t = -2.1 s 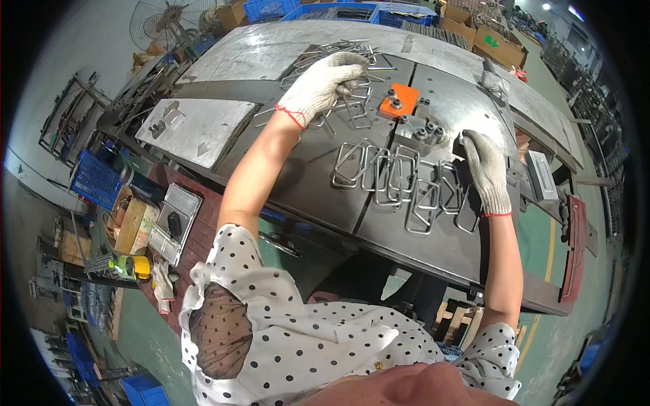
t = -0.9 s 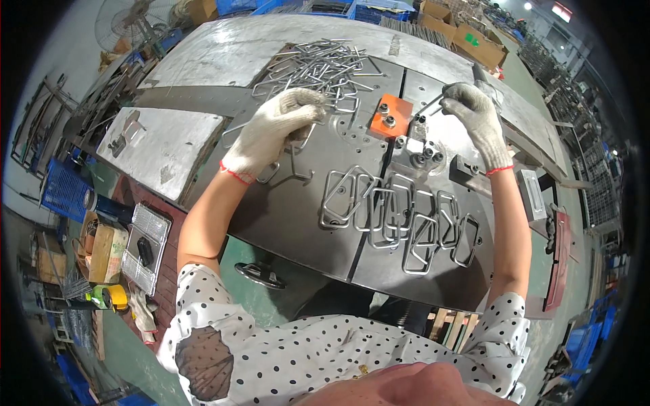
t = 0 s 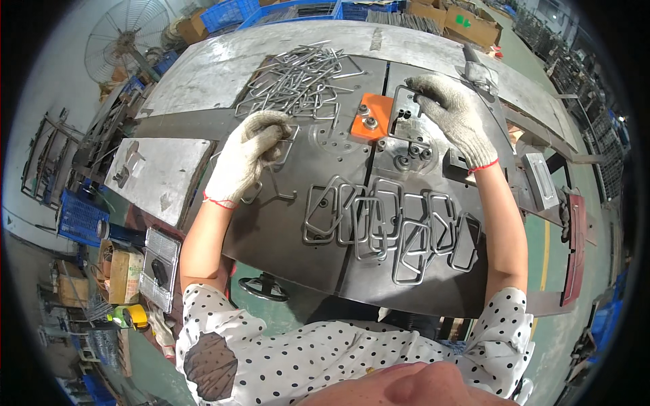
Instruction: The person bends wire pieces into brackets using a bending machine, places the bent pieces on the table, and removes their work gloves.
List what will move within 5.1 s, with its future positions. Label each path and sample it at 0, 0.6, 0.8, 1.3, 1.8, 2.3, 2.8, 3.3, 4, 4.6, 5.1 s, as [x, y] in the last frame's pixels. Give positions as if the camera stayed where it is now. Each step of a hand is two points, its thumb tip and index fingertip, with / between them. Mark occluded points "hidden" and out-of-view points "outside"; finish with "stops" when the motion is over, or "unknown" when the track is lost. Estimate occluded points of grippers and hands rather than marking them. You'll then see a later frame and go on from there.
bent steel wire piece: [397, 111] [398, 122] [398, 122] [398, 122] [395, 123] [392, 126] [392, 125] [391, 124] [391, 125] [397, 126] [399, 124]
bent steel wire piece: [275, 180] [276, 181] [275, 180] [390, 116] [398, 117] [397, 122] stops
left hand: [276, 131]/[285, 123] [278, 134]/[288, 125] [278, 135]/[285, 123] [413, 87]/[418, 80] [400, 96]/[408, 88] [409, 99]/[417, 100] [407, 99]/[414, 100] [406, 100]/[413, 100] [406, 98]/[413, 98] [360, 37]/[369, 33] [214, 154]/[208, 147]
right hand: [420, 101]/[413, 83] [429, 103]/[420, 90] [429, 123]/[417, 112] [424, 123]/[412, 113] [420, 123]/[409, 115] [419, 121]/[409, 112] [419, 122]/[408, 112] [419, 121]/[407, 111] [419, 119]/[407, 110] [423, 122]/[410, 109] [424, 119]/[412, 107]

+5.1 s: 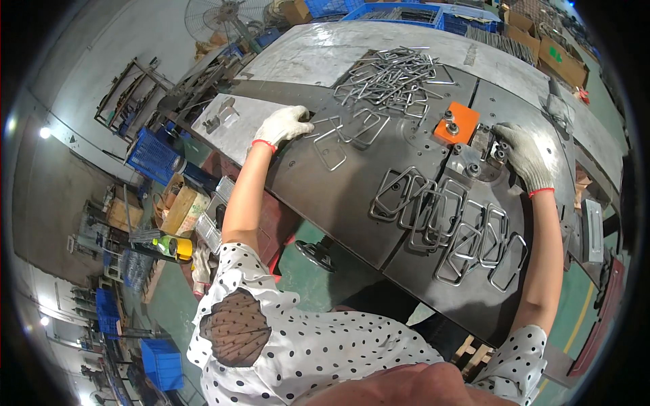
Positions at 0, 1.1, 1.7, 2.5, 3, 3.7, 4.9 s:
bent steel wire piece: [483, 142] [483, 143] [478, 174] [463, 232] hidden hidden hidden
bent steel wire piece: [481, 140] [481, 140] [478, 172] [466, 229] hidden hidden hidden
bent steel wire piece: hidden hidden [411, 138] [431, 128] [429, 127] [478, 140] [479, 142]
bent steel wire piece: hidden hidden [411, 119] [414, 138] [403, 145] [398, 143] [477, 131]
left hand: [310, 126]/[305, 119] [397, 103]/[406, 93] [405, 111]/[412, 99] [414, 113]/[420, 95] [416, 106]/[428, 100] [416, 112]/[427, 108] [497, 100]/[504, 109]
right hand: [506, 143]/[498, 129] [504, 143]/[497, 128] [473, 115]/[492, 121] [452, 186]/[468, 180] [449, 132]/[440, 116] [486, 129]/[487, 126] [506, 143]/[496, 132]

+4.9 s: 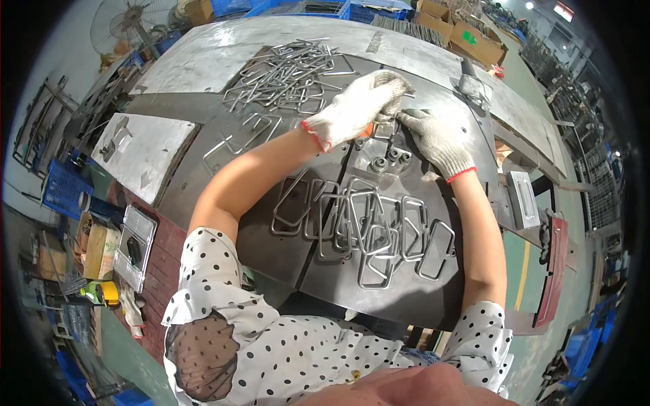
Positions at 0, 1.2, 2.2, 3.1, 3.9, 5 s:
bent steel wire piece: [382, 122] [382, 127] [383, 129] [384, 129] [394, 130] [387, 127]
left hand: [405, 86]/[413, 96] [406, 98]/[411, 104] [410, 98]/[414, 106] [411, 98]/[415, 105] [209, 152]/[211, 138] [294, 123]/[305, 107]

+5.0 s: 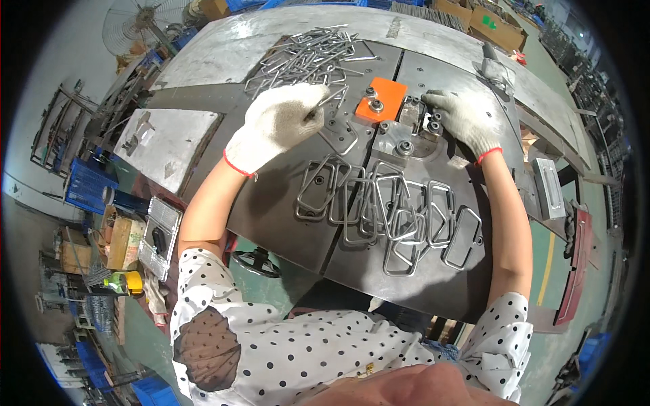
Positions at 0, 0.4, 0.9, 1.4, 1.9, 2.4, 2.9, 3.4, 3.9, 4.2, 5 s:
bent steel wire piece: [413, 114] [409, 113] [400, 113] [363, 227] stops
bent steel wire piece: [332, 99] [335, 93] [346, 106] [345, 107] [410, 123] [411, 102] [414, 108] [413, 114] [409, 116] stops
bent steel wire piece: [325, 122] [329, 117] [329, 130] [312, 131] [309, 136] [309, 137] [309, 137] [310, 132] [406, 109] stops
left hand: [317, 108]/[327, 92] [310, 108]/[321, 91] [324, 107]/[332, 86] [325, 89]/[333, 77] [324, 91]/[335, 82] [324, 91]/[336, 83] [323, 92]/[336, 85] [313, 84]/[325, 81] [434, 85]/[438, 87] [420, 84]/[427, 88] [420, 85]/[427, 90]
right hand: [436, 108]/[425, 94] [394, 90]/[419, 96] [405, 57]/[419, 67] [382, 110]/[381, 110] [431, 96]/[429, 88] [434, 83]/[442, 81] [440, 91]/[442, 82] [440, 118]/[434, 104] [438, 117]/[430, 110] stops

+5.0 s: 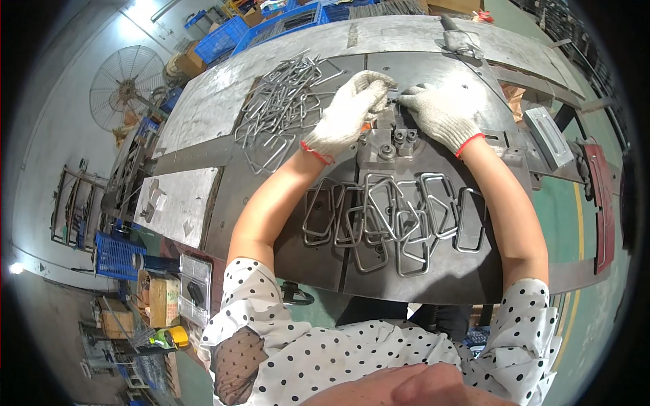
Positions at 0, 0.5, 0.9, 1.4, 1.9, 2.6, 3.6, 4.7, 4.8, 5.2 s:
bent steel wire piece: [386, 120] [386, 120] [385, 121] [387, 118] [392, 114] [395, 110] hidden hidden hidden hidden
bent steel wire piece: [381, 116] [382, 115] [382, 116] [384, 115] [390, 112] [396, 108] hidden hidden hidden hidden
bent steel wire piece: hidden hidden hidden hidden hidden hidden [303, 126] [321, 141] [335, 134] [399, 99]
bent steel wire piece: hidden hidden hidden hidden hidden hidden [290, 158] [306, 155] [305, 156] [283, 159]
left hand: [383, 86]/[392, 88] [383, 86]/[392, 86] [380, 85]/[389, 86] [382, 80]/[393, 82] [260, 123]/[260, 115] [255, 132]/[248, 118] [284, 141]/[281, 122] [298, 133]/[299, 116] [293, 134]/[300, 117] [269, 124]/[277, 114]
right hand: [413, 108]/[404, 103] [414, 107]/[402, 101] [417, 108]/[403, 101] [418, 106]/[401, 101] [417, 101]/[406, 95] [428, 102]/[411, 92] [376, 94]/[403, 87] [315, 132]/[317, 111] [316, 120]/[319, 106] [401, 77]/[400, 73]

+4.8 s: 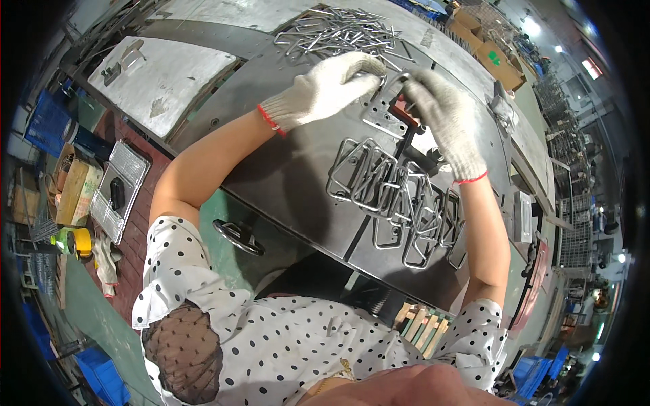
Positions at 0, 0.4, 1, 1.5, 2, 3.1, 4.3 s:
bent steel wire piece: [396, 107] [445, 115] [431, 115] [430, 120] [431, 120] [426, 121] [431, 122]
bent steel wire piece: [370, 107] [341, 93] [343, 98] [348, 98] [417, 94] [439, 118] [427, 118]
left hand: [379, 81]/[390, 72] [358, 54]/[366, 51] [349, 64]/[357, 61] [346, 61]/[350, 60] [446, 68]/[445, 69] [455, 101]/[456, 107] [365, 55]/[361, 52]
right hand: [407, 88]/[407, 76] [466, 106]/[463, 100] [455, 118]/[456, 108] [463, 122]/[458, 105] [451, 132]/[445, 117] stops

